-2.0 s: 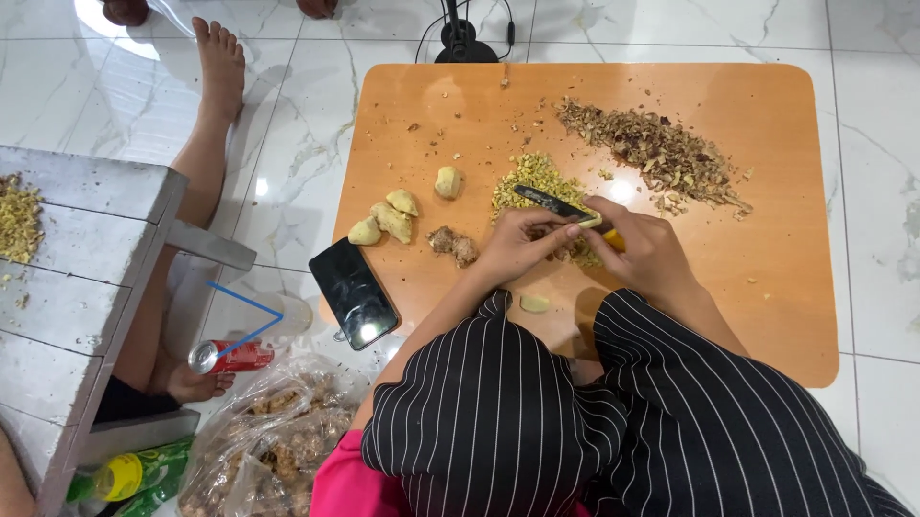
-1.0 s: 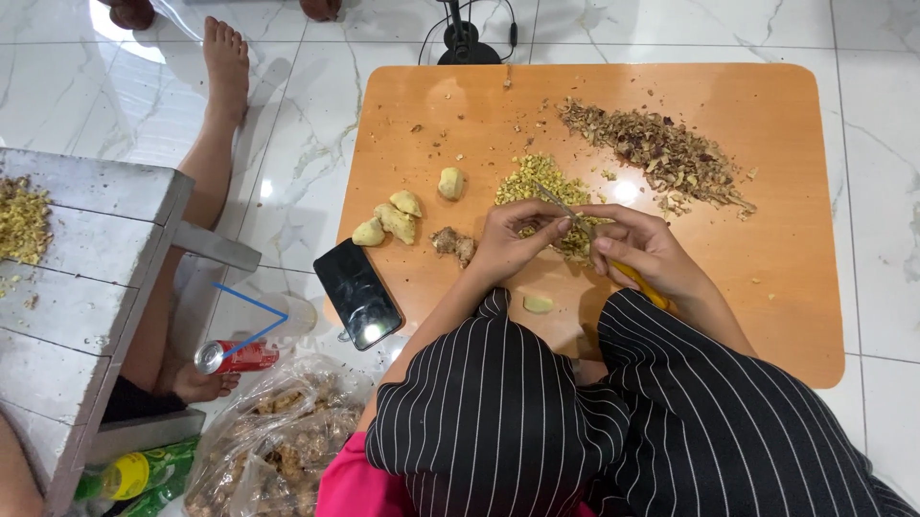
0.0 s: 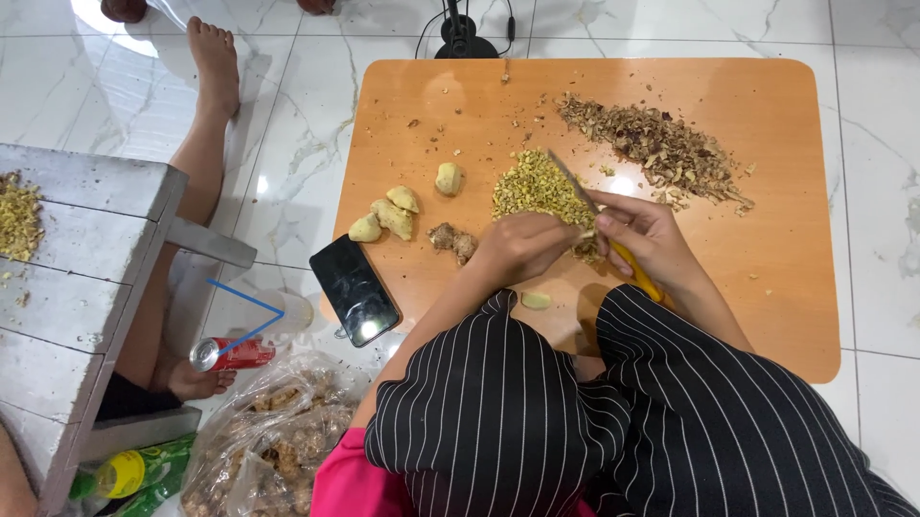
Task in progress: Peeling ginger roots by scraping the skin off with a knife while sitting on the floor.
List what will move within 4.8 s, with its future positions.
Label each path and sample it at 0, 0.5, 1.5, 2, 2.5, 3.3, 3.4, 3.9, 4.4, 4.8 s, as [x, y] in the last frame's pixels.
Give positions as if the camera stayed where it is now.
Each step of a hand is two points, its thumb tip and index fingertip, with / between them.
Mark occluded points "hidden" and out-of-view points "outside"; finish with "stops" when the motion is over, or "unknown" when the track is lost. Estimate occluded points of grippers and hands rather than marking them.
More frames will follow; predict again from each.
yellow-handled knife: [602, 223] [592, 236] [594, 236] [591, 234] [600, 228] [606, 221] [600, 229] [605, 221] [595, 243] [593, 241]
thin peeled ginger slice: [581, 230] [568, 209] [566, 214] [576, 224] [571, 219] [575, 225] [564, 213] [571, 221] [562, 218] [560, 216]
left hand: [568, 233]/[575, 236] [562, 213]/[559, 211] [557, 217]/[555, 216] [559, 222]/[568, 226] [557, 219]/[562, 218] [560, 222]/[565, 223] [555, 214]/[555, 211] [560, 222]/[560, 219] [555, 218]/[549, 217] [556, 218]/[552, 219]
right hand: [600, 221]/[586, 192] [594, 236]/[577, 198] [594, 236]/[574, 197] [590, 233]/[572, 205] [598, 226]/[581, 186] [599, 216]/[587, 180] [598, 226]/[578, 187] [606, 220]/[591, 183] [593, 243]/[571, 206] [592, 243]/[574, 206]

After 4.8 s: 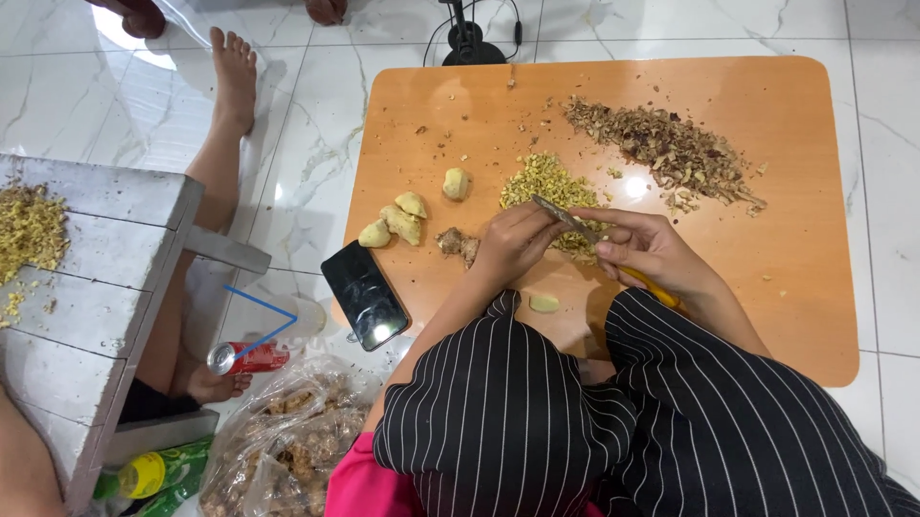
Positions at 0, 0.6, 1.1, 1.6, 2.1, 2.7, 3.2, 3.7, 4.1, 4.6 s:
right hand: [600, 246]/[581, 210] [599, 246]/[584, 215] [601, 238]/[588, 212] [600, 246]/[583, 199] [598, 247]/[584, 225] [597, 253]/[577, 215] [598, 251]/[580, 223] [598, 245]/[587, 228] [596, 244]/[583, 227] [601, 237]/[587, 198]

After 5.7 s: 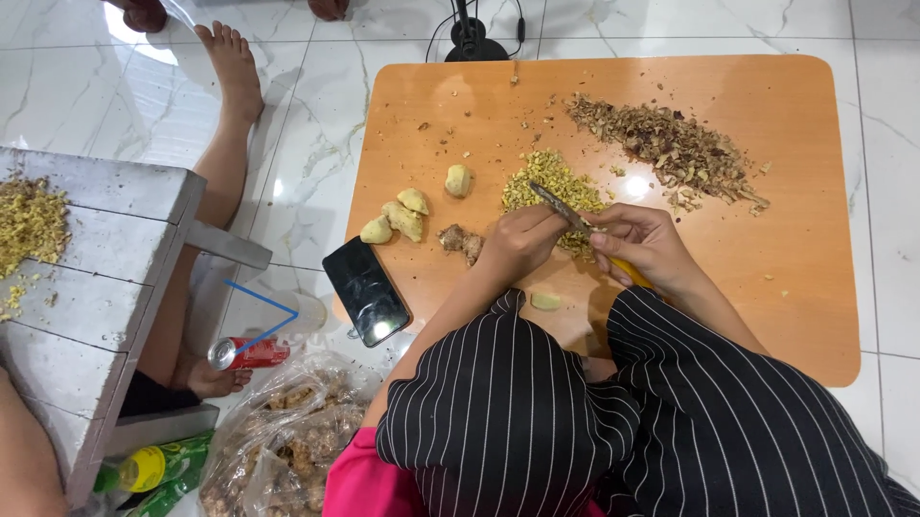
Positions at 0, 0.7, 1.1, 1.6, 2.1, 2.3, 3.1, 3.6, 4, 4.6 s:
yellow-handled knife: [594, 237] [594, 244] [597, 240] [602, 247] [601, 244] [601, 245] [592, 236] [607, 213] [593, 239] [590, 235]
thin peeled ginger slice: [574, 220] [570, 214] [577, 222] [572, 212] [569, 216] [569, 217] [575, 214] [560, 195] [559, 204] [569, 214]
left hand: [558, 217]/[565, 223] [557, 216]/[557, 219] [559, 217]/[565, 224] [561, 213]/[563, 217] [560, 214]/[558, 219] [561, 214]/[559, 220] [558, 212]/[568, 216] [559, 201]/[563, 194] [552, 208]/[556, 211] [562, 214]/[561, 220]
right hand: [596, 236]/[586, 219] [595, 243]/[575, 205] [598, 239]/[584, 218] [602, 239]/[579, 197] [600, 245]/[578, 210] [600, 246]/[578, 212] [597, 232]/[587, 214] [609, 209]/[595, 173] [594, 235]/[573, 198] [592, 234]/[577, 210]

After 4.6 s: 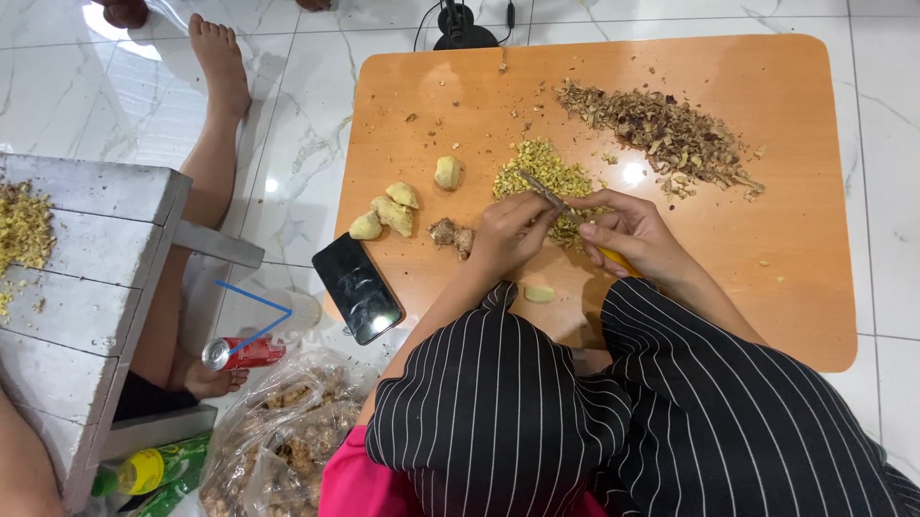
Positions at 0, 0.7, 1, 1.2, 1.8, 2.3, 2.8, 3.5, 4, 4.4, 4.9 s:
yellow-handled knife: [582, 227] [582, 222] [582, 221] [595, 205] [581, 221] [579, 222] [579, 221] [638, 209] [623, 193] [583, 211] [563, 218]
left hand: [554, 206]/[553, 212] [555, 203]/[558, 208] [554, 207]/[553, 208] [559, 213]/[564, 212] [561, 206]/[561, 210] [563, 210]/[560, 220] [566, 207]/[559, 215] [559, 195]/[559, 188] [541, 183]/[555, 163] [564, 199]/[561, 183] [553, 198]/[543, 196]
right hand: [584, 226]/[569, 201] [588, 220]/[577, 204] [584, 218]/[573, 203] [599, 199]/[591, 183] [584, 219]/[574, 207] [582, 223]/[572, 207] [582, 221]/[573, 208] [634, 182]/[627, 147] [647, 175]/[634, 152] [597, 195]/[587, 163] [609, 181]/[592, 155]

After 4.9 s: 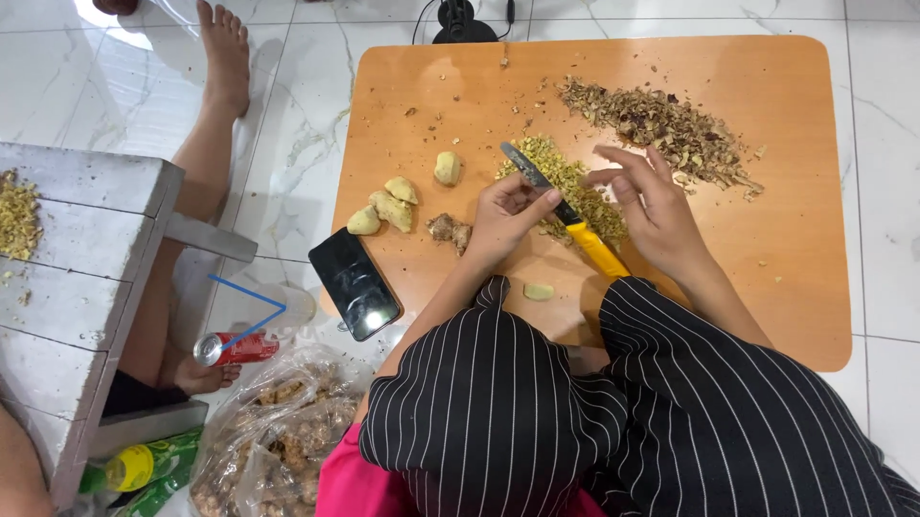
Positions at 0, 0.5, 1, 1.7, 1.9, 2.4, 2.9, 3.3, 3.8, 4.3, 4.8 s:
yellow-handled knife: [565, 214] [557, 216] [565, 210] [655, 118] [665, 114] [658, 117] [682, 110] stops
oval peeled ginger slice: [538, 290] [538, 290] [538, 290] [538, 290] [538, 290] [538, 290] [538, 290] [538, 290] [538, 290] [538, 290] [532, 245]
left hand: [555, 194]/[545, 192] [555, 192]/[547, 186] [550, 177]/[545, 158] [530, 300]/[542, 270] [527, 270]/[533, 244] [538, 213]/[554, 207] [537, 191]/[553, 187] [543, 195]/[542, 201] [551, 196]/[553, 187] [550, 188]/[562, 167] [547, 268]/[550, 257]
right hand: [612, 177]/[595, 151] [611, 189]/[594, 177] [583, 223]/[595, 153] [665, 162]/[670, 140] [670, 157]/[680, 138] [664, 157]/[675, 139] [686, 151]/[689, 138] stops

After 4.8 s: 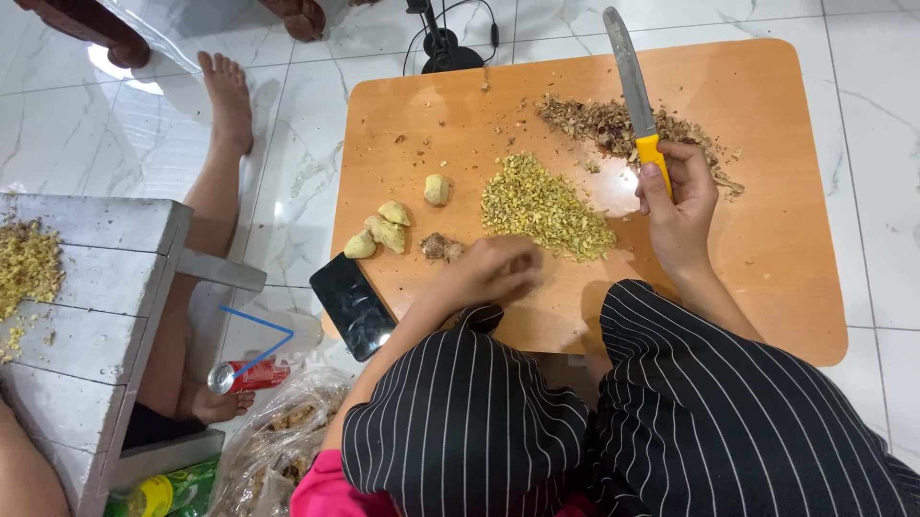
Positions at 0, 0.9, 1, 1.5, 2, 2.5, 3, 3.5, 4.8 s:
yellow-handled knife: [644, 125] [552, 213] [553, 210] [554, 211] [550, 216] [557, 212] [558, 190] [548, 210] [554, 223]
oval peeled ginger slice: [521, 257] [502, 177] [505, 182] [515, 185] [546, 208] [532, 205] [545, 242] [535, 208] [534, 215]
left hand: [535, 281]/[538, 270] [494, 182]/[492, 156] [497, 186]/[495, 168] [511, 200]/[503, 173] [538, 224]/[536, 196] [520, 213]/[516, 193] [545, 239]/[549, 226] [535, 221]/[535, 221] [532, 220]/[534, 222]
right hand: [651, 160]/[655, 150] [568, 225]/[575, 202] [569, 224]/[573, 201] [569, 222]/[572, 203] [566, 227]/[569, 207] [572, 228]/[562, 186] [580, 223]/[559, 193] [565, 231]/[541, 209] [566, 230]/[544, 199]

